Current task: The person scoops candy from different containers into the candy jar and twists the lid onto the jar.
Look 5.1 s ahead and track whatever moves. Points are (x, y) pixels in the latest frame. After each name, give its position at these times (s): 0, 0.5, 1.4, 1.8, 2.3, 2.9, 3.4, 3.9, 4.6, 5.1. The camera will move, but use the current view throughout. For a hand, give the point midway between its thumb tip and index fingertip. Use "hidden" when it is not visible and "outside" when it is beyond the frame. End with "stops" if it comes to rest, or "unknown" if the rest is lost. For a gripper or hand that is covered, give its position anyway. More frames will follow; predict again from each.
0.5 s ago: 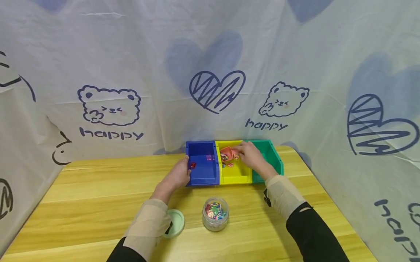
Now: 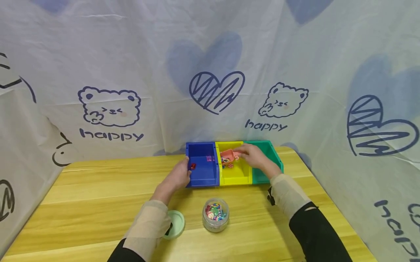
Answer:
pink plastic scoop: (230, 156) (233, 157) (237, 157) (234, 168) (231, 192) (231, 202) (230, 201) (227, 202) (234, 195) (242, 168)
small bunch of colorful candies: (224, 160) (225, 160) (225, 157) (223, 170) (221, 196) (223, 208) (223, 208) (220, 210) hidden hidden
left hand: (189, 161) (189, 161) (193, 162) (202, 176) (212, 198) (215, 206) (214, 206) (214, 206) (214, 206) (211, 189)
right hand: (233, 151) (239, 153) (244, 154) (245, 163) (242, 185) (239, 194) (236, 194) (233, 195) (242, 190) (252, 170)

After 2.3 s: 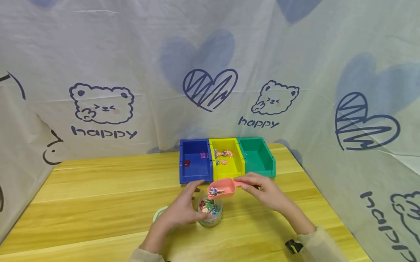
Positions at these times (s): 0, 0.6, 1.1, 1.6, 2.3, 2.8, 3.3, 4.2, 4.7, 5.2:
pink plastic scoop: (224, 188) (224, 197) (223, 197) (221, 197) (228, 190) (235, 165) (236, 155) (229, 166) stops
small bunch of colorful candies: (215, 192) (216, 204) (217, 203) (214, 205) hidden hidden hidden hidden hidden hidden
left hand: (206, 194) (209, 202) (208, 202) (208, 201) (208, 202) (205, 185) (186, 159) (182, 162) stops
right hand: (235, 181) (233, 189) (229, 189) (226, 190) (235, 185) (245, 166) (243, 158) (234, 166) (231, 170) (232, 172)

